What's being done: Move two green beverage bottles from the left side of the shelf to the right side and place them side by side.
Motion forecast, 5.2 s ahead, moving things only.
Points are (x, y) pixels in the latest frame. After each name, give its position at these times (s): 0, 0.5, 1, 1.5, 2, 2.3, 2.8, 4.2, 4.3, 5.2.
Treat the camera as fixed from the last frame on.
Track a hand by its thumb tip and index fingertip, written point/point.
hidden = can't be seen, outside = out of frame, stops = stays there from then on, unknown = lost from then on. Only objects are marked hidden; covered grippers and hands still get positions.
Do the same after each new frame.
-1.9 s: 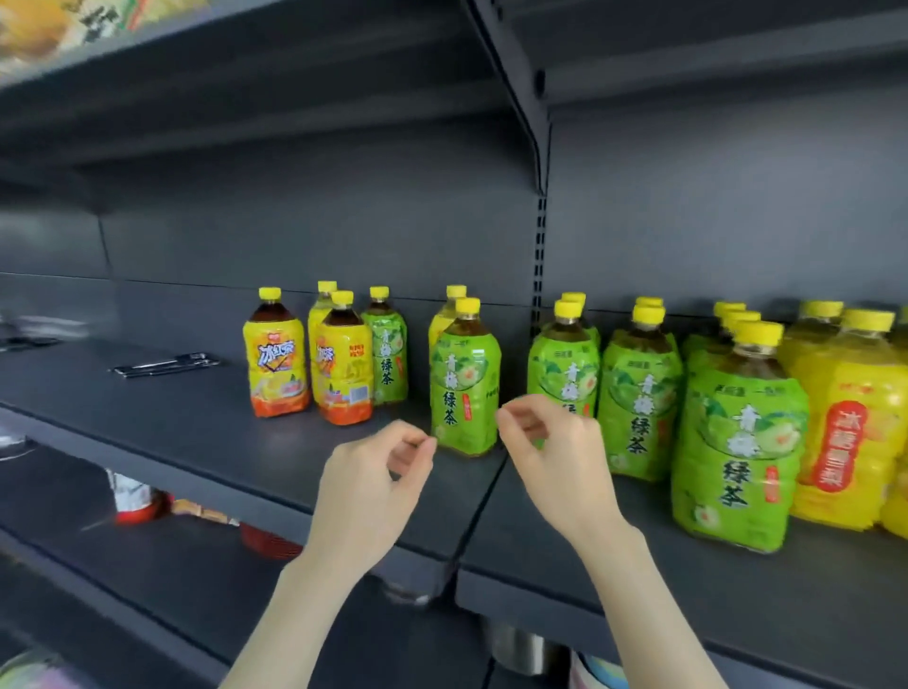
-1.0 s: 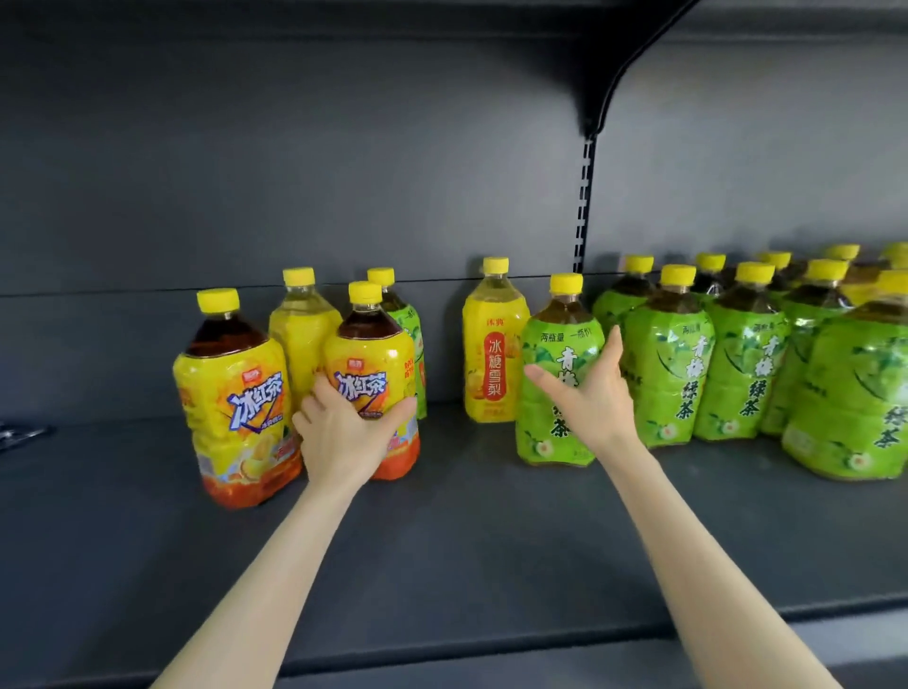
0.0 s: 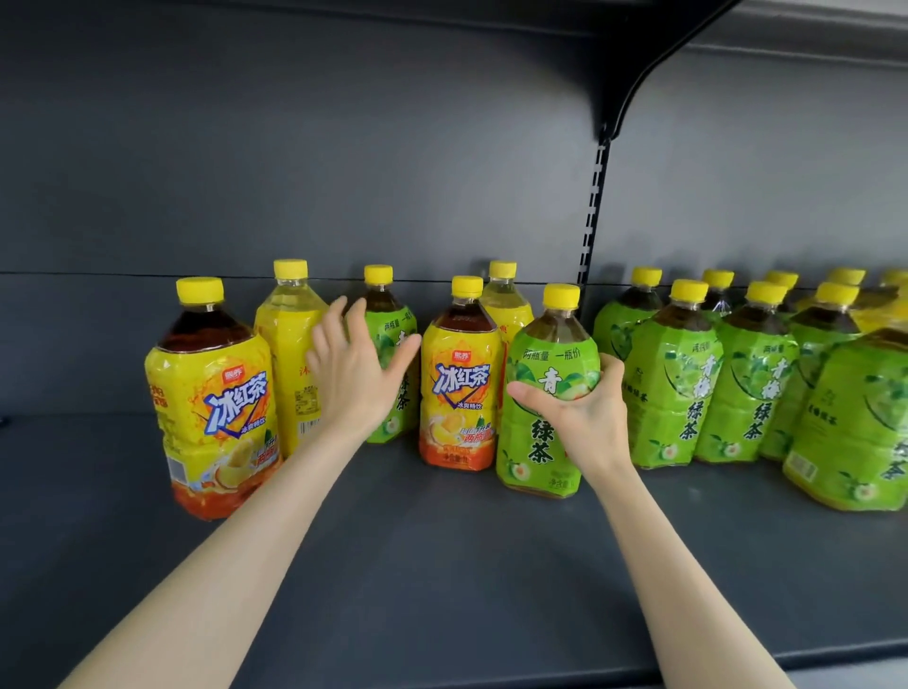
green plum tea bottle: (549, 401) (550, 405) (548, 412) (548, 451) (886, 491) outside (883, 456) (819, 423) (811, 424) (811, 422)
green plum tea bottle: (387, 358) (389, 371) (400, 433) (416, 448) (719, 489) (861, 503) (779, 467) (691, 418) (691, 418) (704, 414)
left hand: (416, 333)/(360, 300) (416, 330)/(361, 296) (424, 392)/(378, 337) (467, 440)/(411, 390) (866, 480)/(737, 412) outside/(879, 439) outside/(764, 415) (779, 454)/(662, 412) (774, 454)/(660, 412) (818, 477)/(669, 421)
right hand: (511, 388)/(582, 352) (511, 388)/(583, 348) (510, 398)/(574, 354) (524, 430)/(560, 390) outside/(882, 384) outside outside/(887, 422) (822, 473)/outside (826, 476)/outside (846, 467)/outside

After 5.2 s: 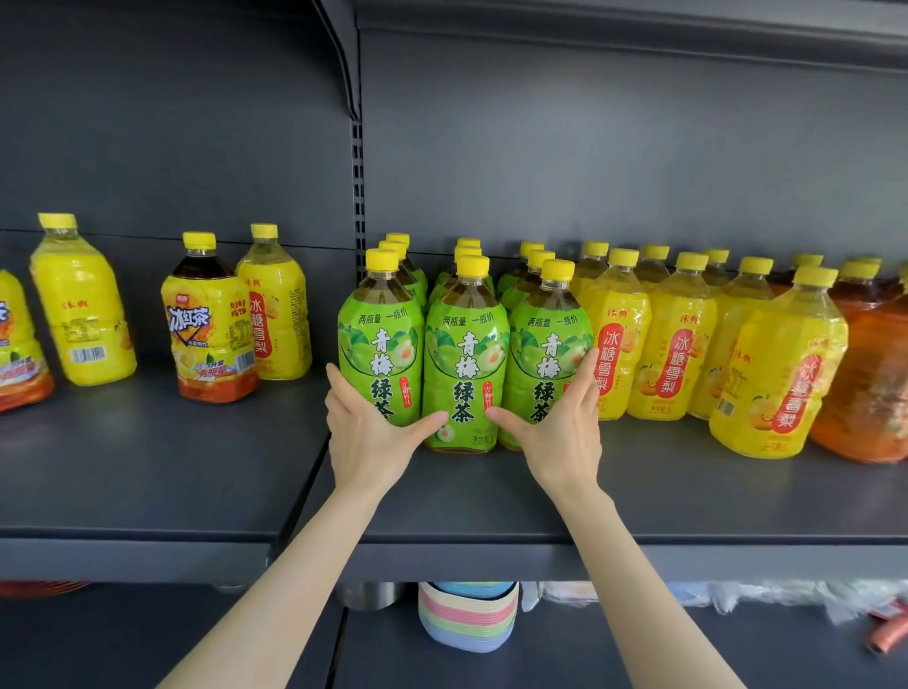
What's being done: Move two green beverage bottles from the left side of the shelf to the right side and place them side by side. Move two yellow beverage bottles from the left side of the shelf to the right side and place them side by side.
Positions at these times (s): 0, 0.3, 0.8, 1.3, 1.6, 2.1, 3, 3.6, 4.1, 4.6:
yellow-labelled iced tea bottle: (209, 327) (209, 327) (209, 327) (209, 327) (209, 327) (209, 327) (121, 338) (44, 363) outside hidden
yellow-labelled iced tea bottle: (18, 341) (18, 341) (18, 341) (18, 341) (18, 341) (18, 341) (51, 344) (8, 362) (183, 564) outside
left hand: (450, 410)/(330, 356) (450, 410)/(334, 361) (423, 425)/(329, 372) (292, 390)/(281, 381) (66, 390)/(65, 389) outside outside outside outside/(100, 481) outside
right hand: (483, 404)/(594, 342) (485, 402)/(592, 345) (505, 419)/(590, 355) (392, 374)/(405, 365) (179, 365)/(196, 362) (125, 327)/(166, 312) (33, 323)/(158, 314) outside/(82, 316) outside/(264, 600) unknown

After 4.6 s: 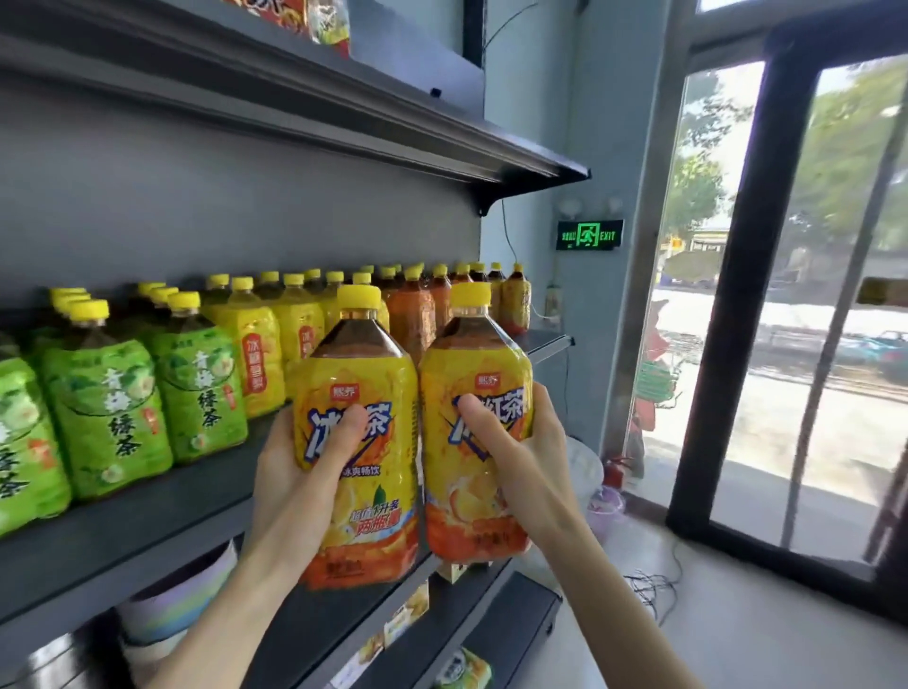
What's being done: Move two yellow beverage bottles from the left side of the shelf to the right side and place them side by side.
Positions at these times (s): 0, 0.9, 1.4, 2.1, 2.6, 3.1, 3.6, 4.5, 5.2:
yellow-labelled iced tea bottle: (477, 438) (620, 319) (545, 304) (517, 307) (501, 306) stops
yellow-labelled iced tea bottle: (356, 449) (582, 317) (520, 308) (504, 310) (487, 309) stops
left hand: (359, 406)/(348, 384) (590, 299)/(573, 298) (530, 296)/(508, 293) (526, 316)/(496, 310) (504, 319)/(481, 308) (501, 324)/(484, 311) (506, 325)/(494, 294) (515, 328)/(504, 323) (490, 345)/(471, 356)
right hand: (462, 409)/(482, 386) (611, 305)/(621, 302) (543, 294)/(542, 292) (529, 313)/(524, 300) (514, 315)/(513, 303) (512, 319)/(513, 304) (517, 315)/(530, 283) (528, 320)/(522, 313) (482, 328)/(470, 334)

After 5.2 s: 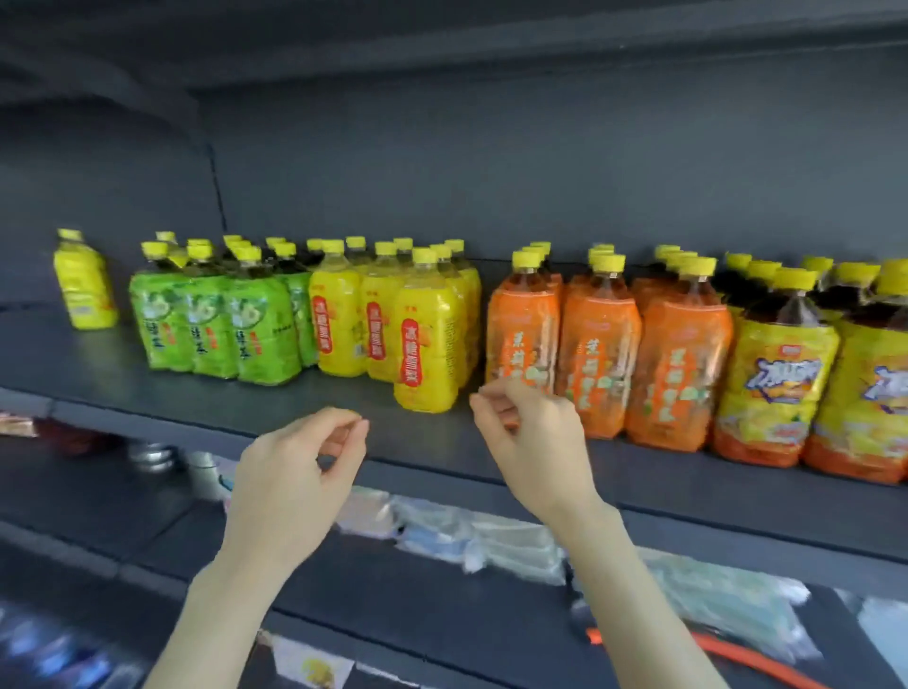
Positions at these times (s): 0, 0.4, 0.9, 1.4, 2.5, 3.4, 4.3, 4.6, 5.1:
yellow pear drink bottle: (84, 284) (84, 284) (84, 284) (84, 284) (83, 280) (76, 283) outside outside (184, 329)
yellow pear drink bottle: (169, 253) (169, 253) (169, 253) (169, 253) (159, 288) (119, 290) outside outside (256, 348)
left hand: (363, 424)/(364, 425) (150, 378)/(172, 388) (25, 317)/(43, 327) outside (94, 275)/(86, 276) (73, 276)/(94, 277) outside outside/(0, 320) (185, 313)/(212, 307)
right hand: (475, 393)/(477, 396) (256, 352)/(263, 361) (93, 300)/(100, 307) (30, 297)/(42, 302) (131, 275)/(183, 273) (96, 273)/(137, 275) outside outside (203, 309)/(292, 305)

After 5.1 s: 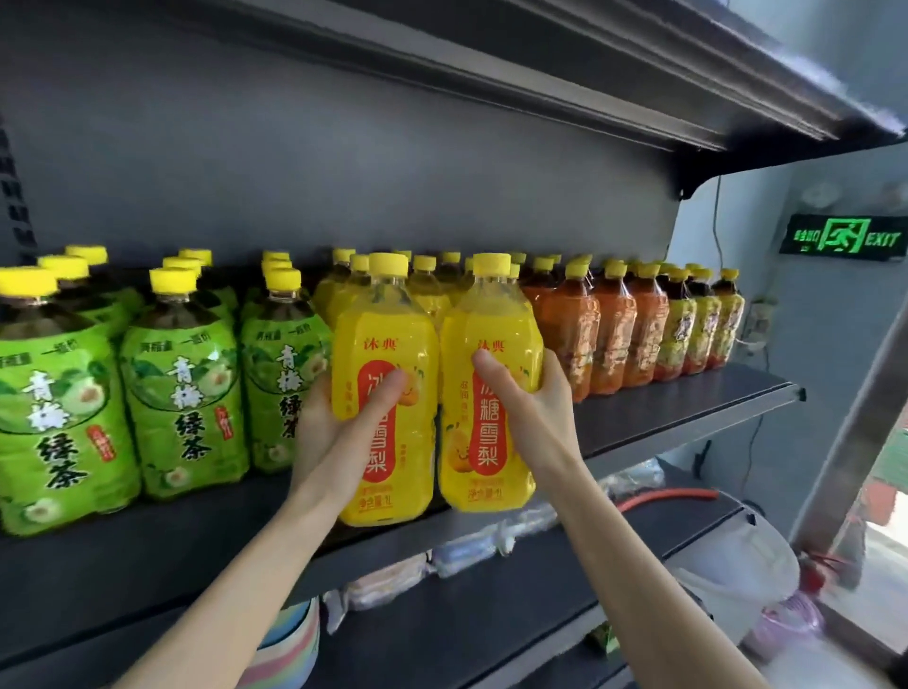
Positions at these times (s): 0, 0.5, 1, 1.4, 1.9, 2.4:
yellow pear drink bottle: (384, 401) (435, 389) (433, 373) (404, 361) stops
yellow pear drink bottle: (490, 393) (486, 378) (473, 367) (448, 354) stops
left hand: (396, 375)/(380, 361) (449, 377)/(383, 360) (430, 403)/(367, 361) (404, 389)/(352, 368) (405, 394)/(350, 369) (426, 393)/(347, 373)
right hand: (473, 360)/(500, 337) (480, 360)/(505, 335) (478, 382)/(505, 332) (457, 381)/(476, 340) (461, 383)/(484, 346) (472, 375)/(531, 316)

